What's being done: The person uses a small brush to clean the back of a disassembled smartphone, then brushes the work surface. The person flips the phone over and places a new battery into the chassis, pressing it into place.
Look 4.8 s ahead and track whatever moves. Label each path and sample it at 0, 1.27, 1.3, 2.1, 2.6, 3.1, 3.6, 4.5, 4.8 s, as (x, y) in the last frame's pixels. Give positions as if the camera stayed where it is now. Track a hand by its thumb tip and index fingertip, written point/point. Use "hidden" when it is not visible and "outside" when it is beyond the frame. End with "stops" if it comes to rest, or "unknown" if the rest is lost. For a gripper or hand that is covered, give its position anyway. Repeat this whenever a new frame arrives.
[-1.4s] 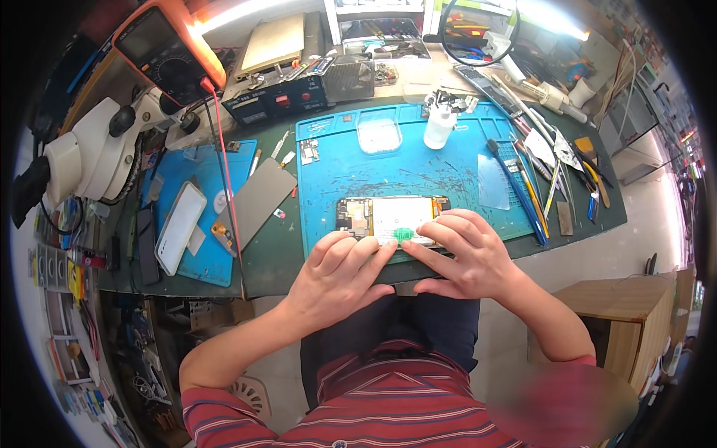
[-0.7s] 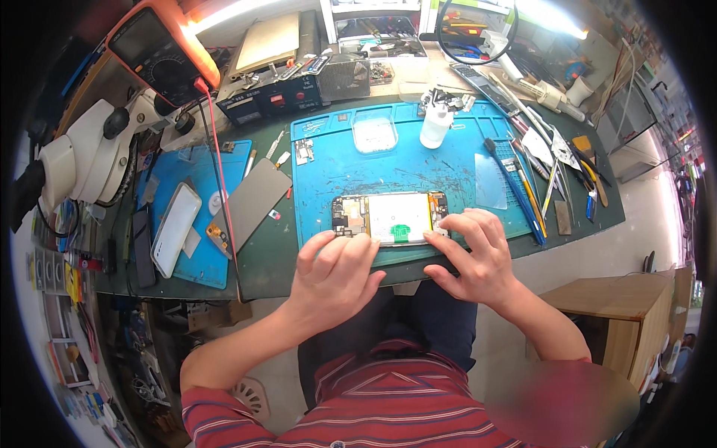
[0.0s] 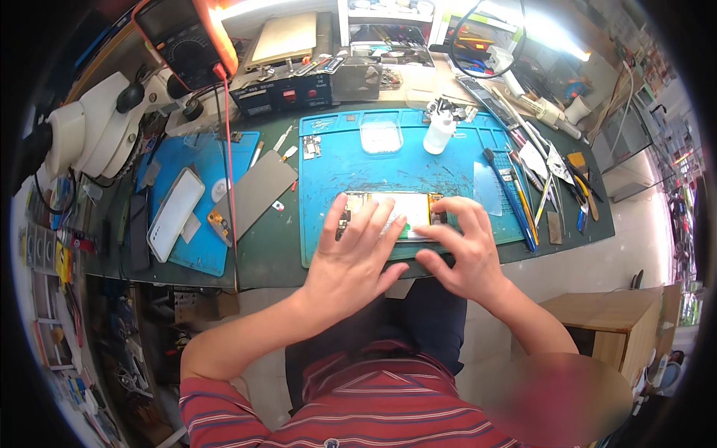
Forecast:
disassembled smartphone with battery: (391, 216) (368, 149) (366, 150) (363, 158) (361, 160) (365, 156) (364, 159) (361, 162) (359, 164)
left hand: (394, 268)/(400, 219) (354, 152)/(363, 146) (353, 153)/(363, 147) (334, 153)/(348, 144) stops
right hand: (418, 259)/(426, 225) (388, 138)/(371, 127) (385, 140)/(369, 130) (382, 157)/(375, 146) (381, 164)/(374, 147) (385, 157)/(378, 145) (383, 158)/(378, 146) (379, 164)/(374, 148) (377, 160)/(371, 153)

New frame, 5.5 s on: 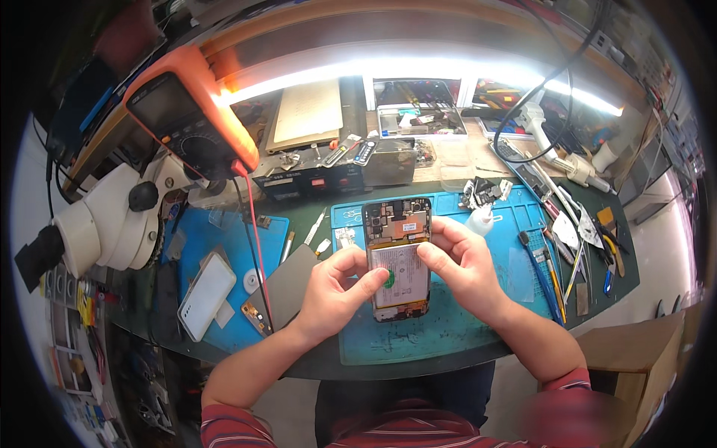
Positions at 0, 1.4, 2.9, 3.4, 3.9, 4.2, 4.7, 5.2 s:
disassembled smartphone with battery: (399, 260) (392, 304) (412, 305) stops
left hand: (383, 273)/(377, 275) (382, 286)/(386, 291) (433, 329)/(449, 312) (270, 379)/(277, 372) (162, 319)/(147, 304) (172, 289)/(163, 280) (248, 401)/(218, 392) (160, 302)/(160, 289)
right hand: (419, 249)/(406, 230) (453, 226)/(466, 201) (532, 261)/(540, 225) (536, 289)/(545, 266) stops

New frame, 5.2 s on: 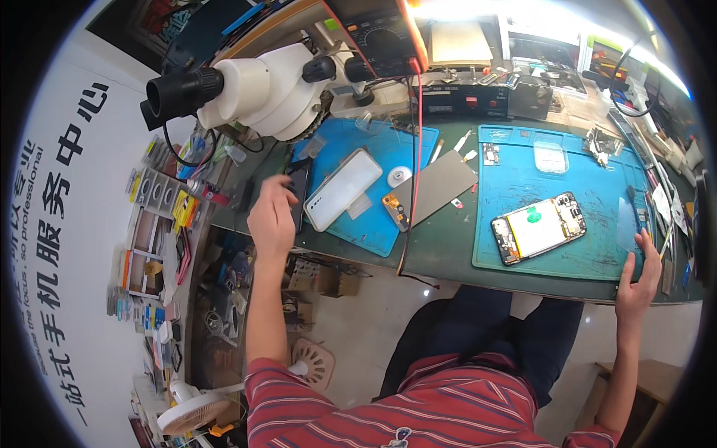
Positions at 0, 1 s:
black phone-shaped panel: (298, 193) (283, 191)
left hand: (287, 189)/(288, 181) (296, 199)/(256, 176)

